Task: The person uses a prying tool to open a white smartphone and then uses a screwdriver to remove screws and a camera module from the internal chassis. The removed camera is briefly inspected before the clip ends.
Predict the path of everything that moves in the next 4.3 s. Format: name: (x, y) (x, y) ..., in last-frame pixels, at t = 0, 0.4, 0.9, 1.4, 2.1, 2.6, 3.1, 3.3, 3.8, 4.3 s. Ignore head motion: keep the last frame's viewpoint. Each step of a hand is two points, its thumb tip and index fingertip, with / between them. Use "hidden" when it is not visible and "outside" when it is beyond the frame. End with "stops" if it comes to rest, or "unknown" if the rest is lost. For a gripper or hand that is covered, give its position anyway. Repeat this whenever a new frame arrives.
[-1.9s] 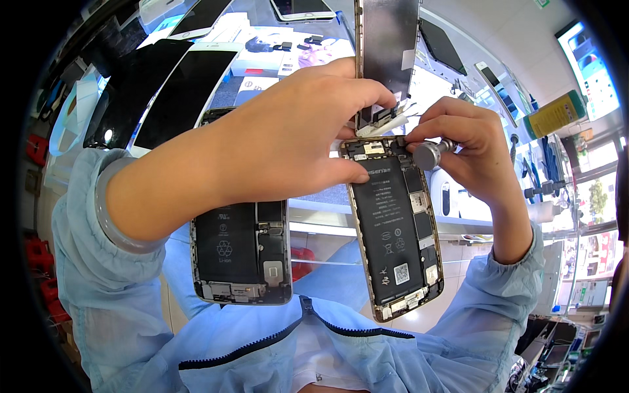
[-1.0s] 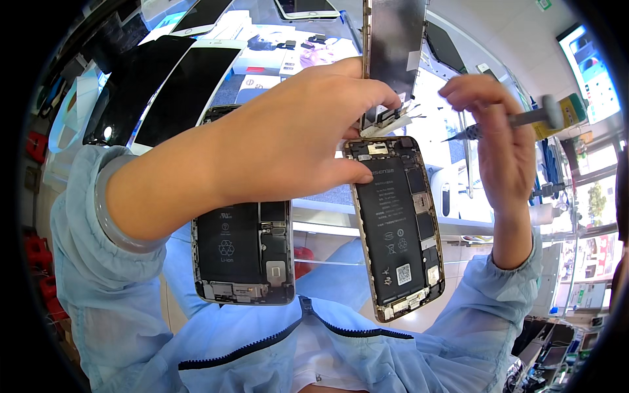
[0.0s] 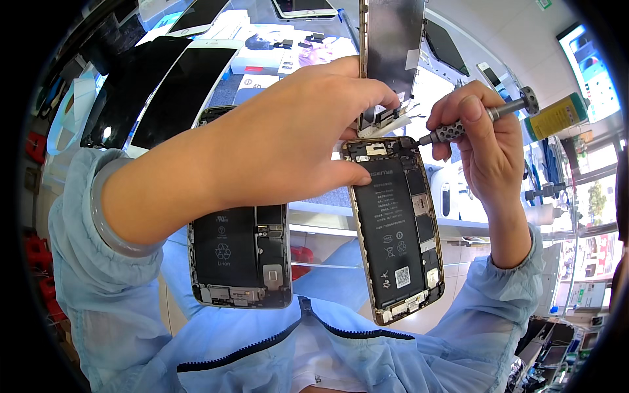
silver precision screwdriver: (474, 121) (472, 122) (481, 122) (503, 117) (496, 114) (460, 164) (446, 166) (443, 160) (440, 171) (426, 182)
right hand: (469, 97)/(443, 118) (468, 99)/(441, 120) (474, 106)/(459, 114) (485, 101)/(463, 98) (488, 94)/(462, 112) (422, 147)/(424, 138) (417, 147)/(419, 136) (417, 148)/(420, 134) (416, 148)/(411, 140) (427, 151)/(412, 141)

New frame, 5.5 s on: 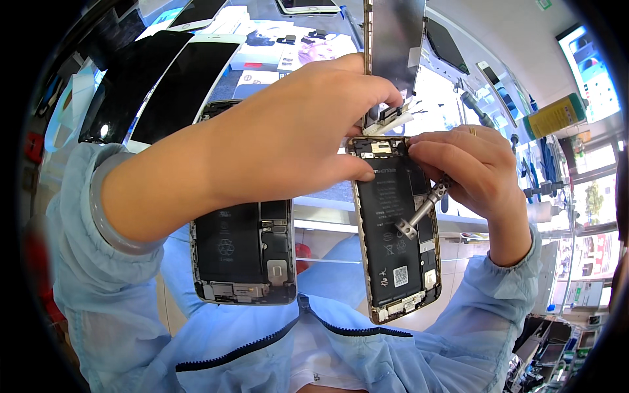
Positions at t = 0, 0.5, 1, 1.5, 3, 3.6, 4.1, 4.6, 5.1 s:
silver precision screwdriver: (432, 199) (476, 129) (460, 126) (456, 153) (496, 131) (443, 183) (428, 207) (450, 180) (464, 175)
right hand: (429, 161)/(425, 149) (450, 117)/(455, 107) (451, 124)/(443, 112) (433, 142)/(432, 127) (456, 120)/(471, 112) (428, 156)/(428, 145) (429, 171)/(429, 157) (433, 153)/(428, 144) (440, 147)/(436, 137)

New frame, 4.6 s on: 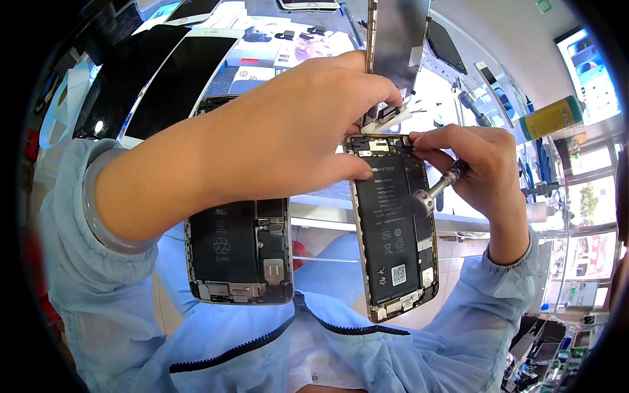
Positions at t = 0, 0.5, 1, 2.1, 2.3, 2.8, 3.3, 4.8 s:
silver precision screwdriver: (447, 179) (461, 174) (489, 180) (497, 161) (467, 164) (472, 233) (481, 250) (473, 232)
white smartphone screen: (398, 47) (397, 48) (391, 53) (394, 50) (393, 52) (393, 57) (391, 59) (396, 63)
metal tweezers: (465, 144) (465, 144) (465, 144) (465, 144) (466, 148) (471, 196) (447, 194) (453, 198)
right hand: (430, 152)/(425, 143) (437, 146)/(434, 136) (456, 143)/(451, 141) (485, 142)/(472, 123) (472, 145)/(465, 130) (453, 197)/(472, 187) (455, 212)/(452, 193) (449, 213)/(450, 198)

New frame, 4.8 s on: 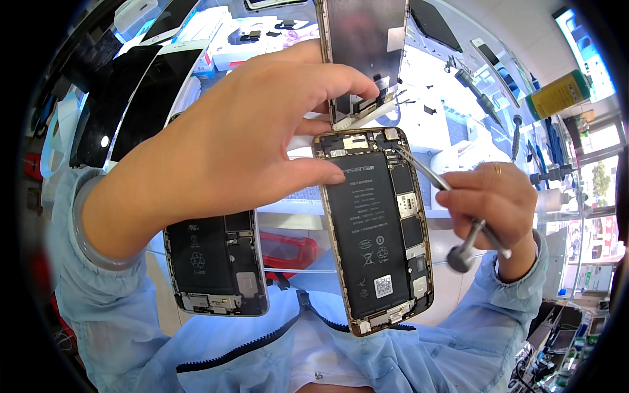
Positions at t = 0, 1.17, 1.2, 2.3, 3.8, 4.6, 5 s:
silver precision screwdriver: (475, 231) (484, 226) (484, 226) (484, 170) (416, 186) (426, 145) (405, 151)
white smartphone screen: (365, 45) (365, 46) (365, 46) (369, 27) (370, 32) (371, 25) (371, 26)
metal tweezers: (449, 193) (458, 190) (458, 190) (479, 170) stops
left hand: (315, 170)/(375, 95) (320, 174)/(379, 96) (320, 174)/(380, 96) (325, 167)/(377, 100) (326, 167)/(380, 98) stops
right hand: (448, 210)/(447, 192) (455, 201)/(451, 188) (456, 200)/(452, 186) (458, 150)/(452, 129) (420, 155)/(415, 141) (417, 145)/(409, 130) (423, 139)/(410, 121)

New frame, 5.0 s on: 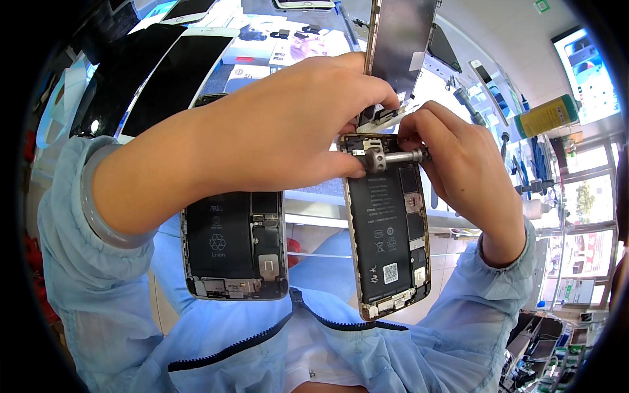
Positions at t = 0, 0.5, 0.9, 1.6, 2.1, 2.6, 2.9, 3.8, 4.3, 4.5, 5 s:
silver precision screwdriver: (408, 156) (412, 164) (509, 136) (539, 181) (523, 287) (521, 314) (518, 320) (486, 331) (449, 338) (415, 357) outside
white smartphone screen: (400, 46) (397, 48) (396, 48) (447, 79) (383, 196) (372, 191) (367, 195) (396, 194) stops
small camera module: hidden hidden (471, 131) (551, 170) (541, 299) (531, 336) (527, 343) (482, 373) outside outside outside
left hand: (344, 161)/(392, 109) (342, 163)/(390, 108) (343, 164)/(392, 110) (335, 193)/(397, 122) (303, 255)/(384, 153) (331, 189)/(355, 154) (326, 175)/(337, 161) (407, 371)/(453, 374) (382, 381)/outside (364, 380)/outside (328, 383)/outside
right hand: (424, 147)/(416, 130) (421, 154)/(418, 138) (471, 135)/(463, 119) (541, 171)/(528, 156) (534, 278)/(522, 269) (530, 313)/(513, 303) (524, 321)/(508, 308) (487, 345)/(459, 344) (420, 362)/(383, 361) (398, 368)/(361, 355) outside/(385, 363)

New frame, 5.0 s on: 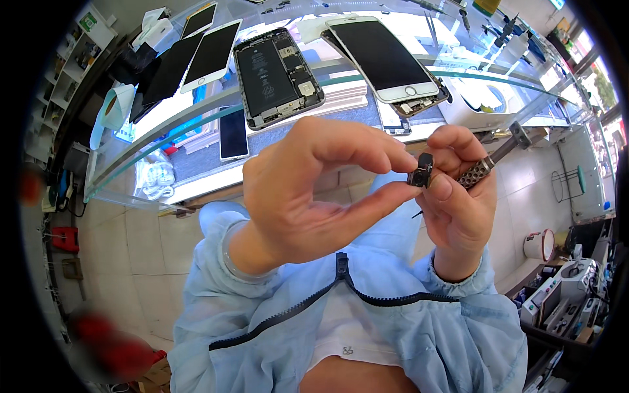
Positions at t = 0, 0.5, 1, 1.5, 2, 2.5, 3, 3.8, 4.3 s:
silver precision screwdriver: (477, 172) (467, 169) (466, 167) (473, 184) (463, 180) (453, 175) (445, 176) (438, 190) (435, 204)
small camera module: (421, 174) (418, 177) (415, 175) (414, 172) (413, 181) (413, 189) (399, 185) (379, 187) (368, 186)
left hand: (398, 190)/(381, 151) (391, 191)/(381, 159) (382, 181)/(378, 153) (386, 190)/(369, 149) (383, 187)/(361, 151) (388, 210)/(393, 184) (370, 204)/(374, 186) (317, 171)/(316, 165) (328, 196)/(329, 169)
right hand: (443, 186)/(434, 130) (433, 178)/(430, 149) (434, 180)/(432, 146) (426, 182)/(440, 150) (432, 192)/(441, 160) (431, 192)/(432, 161) (415, 193)/(419, 161) (387, 194)/(408, 164) (372, 193)/(394, 167)

